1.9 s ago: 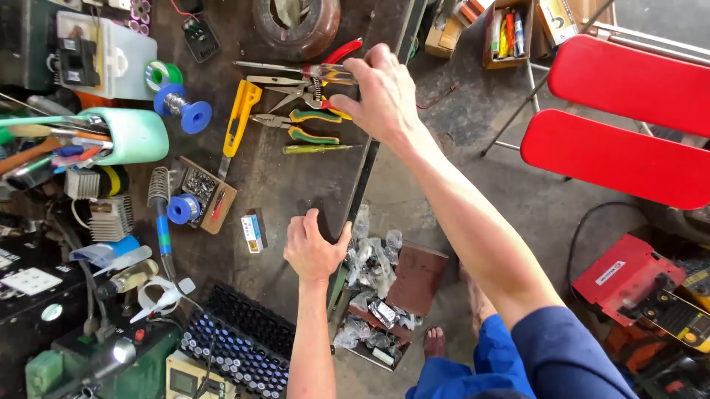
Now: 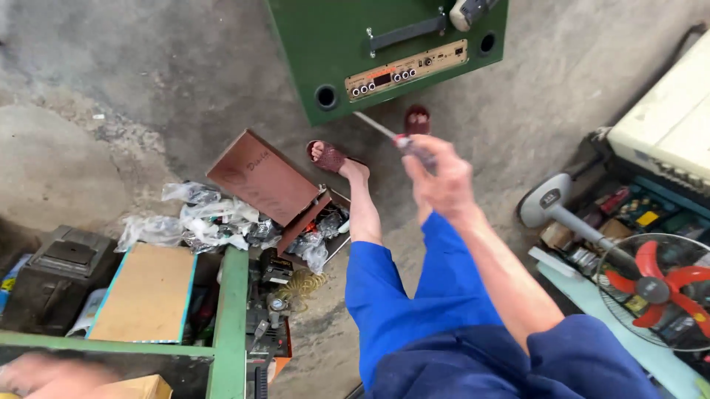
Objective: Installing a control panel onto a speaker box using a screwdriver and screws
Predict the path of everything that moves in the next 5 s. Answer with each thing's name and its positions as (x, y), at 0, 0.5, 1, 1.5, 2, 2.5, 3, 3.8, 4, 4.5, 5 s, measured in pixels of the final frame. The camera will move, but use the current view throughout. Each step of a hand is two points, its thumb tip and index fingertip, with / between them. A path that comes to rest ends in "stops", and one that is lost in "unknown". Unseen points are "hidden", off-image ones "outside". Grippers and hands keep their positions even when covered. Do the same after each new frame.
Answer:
screwdriver with clear and red handle: (401, 141) (401, 99) (446, 115) (460, 123) (480, 120) (495, 114) (503, 111) (495, 103) (486, 89) (460, 60) (447, 57)
small metal screw: hidden hidden (402, 82) (380, 118) (396, 123) (410, 117) (412, 108) (412, 99) (413, 81) (404, 59) (402, 54)
right hand: (408, 160)/(417, 143) (392, 112)/(401, 99) (454, 131)/(465, 121) (478, 135)/(489, 127) (500, 130)/(509, 123) (518, 123)/(524, 119) (526, 119)/(533, 116) (508, 118)/(520, 111) (498, 105)/(506, 100) (469, 83)/(482, 66) (458, 80)/(468, 61)

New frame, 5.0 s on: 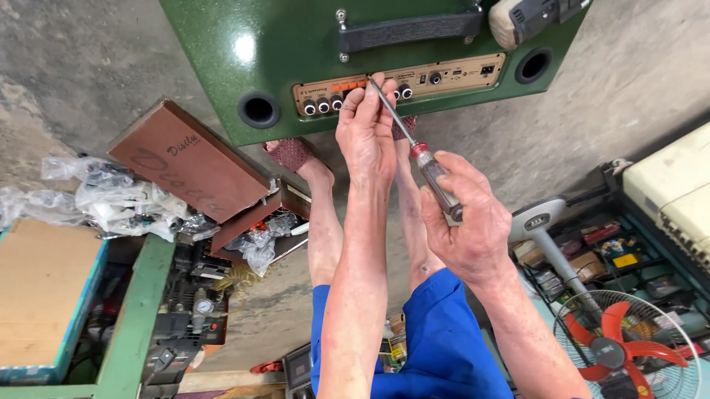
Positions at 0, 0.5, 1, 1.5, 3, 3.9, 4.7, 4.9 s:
screwdriver with clear and red handle: (418, 150) (407, 145) (417, 137) (415, 140) (417, 141) (406, 143) (382, 184) (330, 203)
small metal screw: (369, 78) (358, 77) (346, 85) (340, 85) (349, 87) (324, 98) hidden hidden
left hand: (370, 95)/(361, 92) (371, 102)/(371, 94) (405, 125)/(413, 121) (408, 119)/(420, 107) (391, 115)/(404, 97) (387, 104)/(399, 94) (306, 200)/(312, 195) (298, 209)/(304, 202)
right hand: (428, 192)/(447, 179) (412, 182)/(436, 170) (428, 197)/(438, 175) (416, 207)/(459, 162) (433, 174)/(472, 200) (397, 194)/(422, 166) (394, 215)/(430, 212) (355, 242)/(381, 227)

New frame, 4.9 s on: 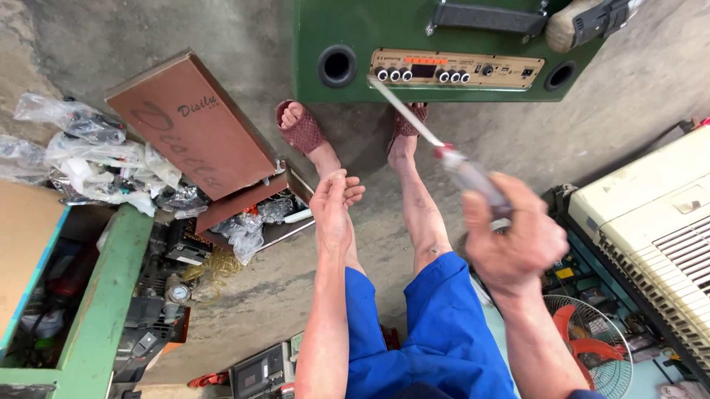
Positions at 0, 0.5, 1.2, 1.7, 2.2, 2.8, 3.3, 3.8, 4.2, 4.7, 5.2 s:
screwdriver with clear and red handle: (444, 151) (377, 92) (497, 209) (493, 227) (517, 208) (554, 203) (583, 157) (597, 134) (564, 135) (550, 134) (557, 125)
small metal screw: hidden hidden (398, 121) (420, 162) (443, 132) (474, 129) (499, 88) (505, 83) (576, 78) (544, 76) (528, 75)
left hand: (339, 179)/(344, 173) (338, 168)/(343, 162) (385, 119)/(398, 102) (404, 166)/(403, 157) (434, 137)/(442, 126) (467, 124)/(473, 121) (501, 99)/(504, 88) (506, 97)/(509, 85) (526, 115)/(533, 104) (527, 112)/(532, 102) (529, 112)/(539, 97)
right hand: (469, 191)/(501, 177) (384, 129)/(405, 110) (527, 251)/(539, 234) (516, 263)/(535, 250) (540, 245)/(558, 233) (569, 235)/(580, 229) (588, 195)/(616, 182) (601, 172)/(629, 153) (586, 163)/(618, 142) (564, 168)/(597, 177) (576, 145)/(603, 166)

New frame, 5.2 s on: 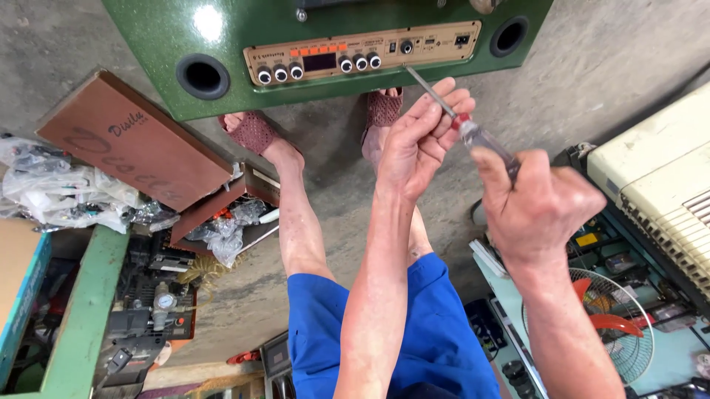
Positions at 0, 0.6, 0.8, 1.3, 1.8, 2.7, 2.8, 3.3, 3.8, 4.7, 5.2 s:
screwdriver with clear and red handle: (460, 121) (456, 123) (461, 123) (463, 120) (463, 131) (472, 132) (479, 135) (531, 192) (541, 203) (551, 199) (549, 194)
small metal screw: (406, 67) (402, 65) (406, 67) (409, 66) (419, 64) (449, 69) (455, 69) hidden hidden hidden hidden
left hand: (430, 106)/(445, 84) (431, 101)/(438, 99) (435, 99)/(441, 96) (308, 100)/(295, 92) (300, 78)/(290, 73) (308, 80)/(304, 83) (305, 81)/(296, 81) (313, 81)/(302, 79) (400, 130)/(395, 129) (423, 126)/(435, 117) (424, 117)/(435, 110)
right hand: (477, 148)/(516, 170) (480, 146)/(516, 189) (469, 175)/(505, 140) (475, 152)/(509, 134) (468, 169)/(494, 153) (466, 160)/(493, 156) (470, 168)/(495, 160) (532, 225)/(565, 220) (549, 238)/(576, 231) (566, 223)/(588, 219) (558, 222)/(582, 215)

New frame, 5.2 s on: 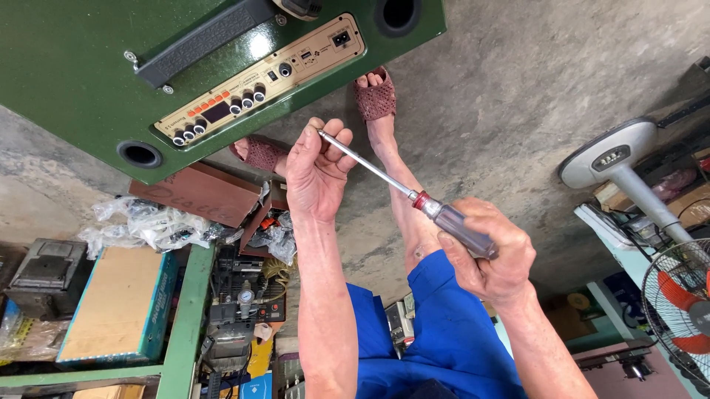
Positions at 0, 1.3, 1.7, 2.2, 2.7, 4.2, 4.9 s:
screwdriver with clear and red handle: (419, 199) (231, 122) (265, 116) (278, 112) (278, 102) (248, 119) (244, 115)
small metal screw: (319, 131) (173, 71) (174, 82) (199, 74) (214, 68) (193, 83) (189, 82)
left hand: (306, 133)/(315, 122) (258, 77)/(270, 53) (268, 98)/(268, 85) (271, 91)/(273, 76) (258, 92)/(260, 63) (270, 209)/(277, 201) (290, 222)/(296, 213)
right hand: (437, 232)/(464, 222) (251, 153)/(260, 147) (274, 178)/(242, 131) (277, 157)/(337, 172) (302, 126)/(355, 175) (272, 140)/(266, 127) (257, 136)/(273, 121)

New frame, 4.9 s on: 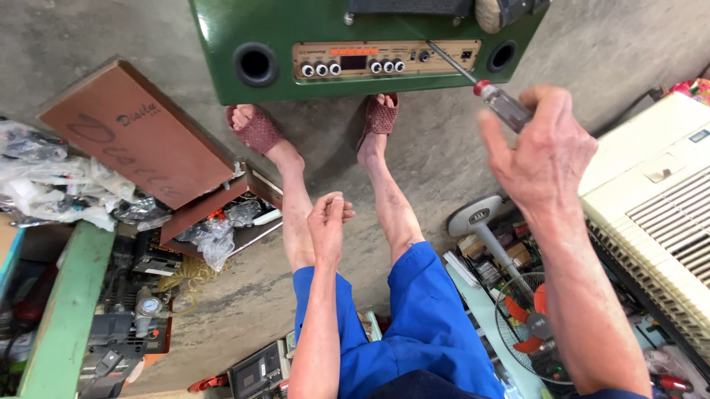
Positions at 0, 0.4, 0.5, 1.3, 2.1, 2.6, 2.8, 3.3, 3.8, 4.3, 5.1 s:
screwdriver with clear and red handle: (481, 88) (461, 97) (457, 126) (251, 108) (399, 193) (508, 197) (539, 193) (553, 153) (550, 131) (551, 120) (528, 120)
small metal screw: (428, 42) (411, 46) hidden hidden hidden hidden hidden hidden hidden hidden hidden
small metal screw: hidden hidden hidden hidden (313, 114) (414, 120) (452, 118) (484, 87) (478, 75) (541, 68) (526, 68)
left hand: (339, 201)/(342, 194) (333, 202)/(337, 196) (330, 202)/(334, 196) (309, 202)/(312, 197) (300, 116)/(310, 95) (403, 115)/(416, 110) (444, 113)/(451, 114) (483, 92)/(486, 86) (480, 88)/(480, 78) (494, 97)/(507, 84) (497, 98)/(499, 95)
right hand: (485, 106)/(530, 100) (475, 122)/(500, 125) (463, 155)/(487, 157) (261, 136)/(277, 119) (416, 223)/(436, 211) (519, 222)/(537, 214) (548, 217)/(564, 210) (551, 180)/(576, 168) (548, 160)/(573, 144) (548, 144)/(570, 136) (553, 148)/(574, 158)

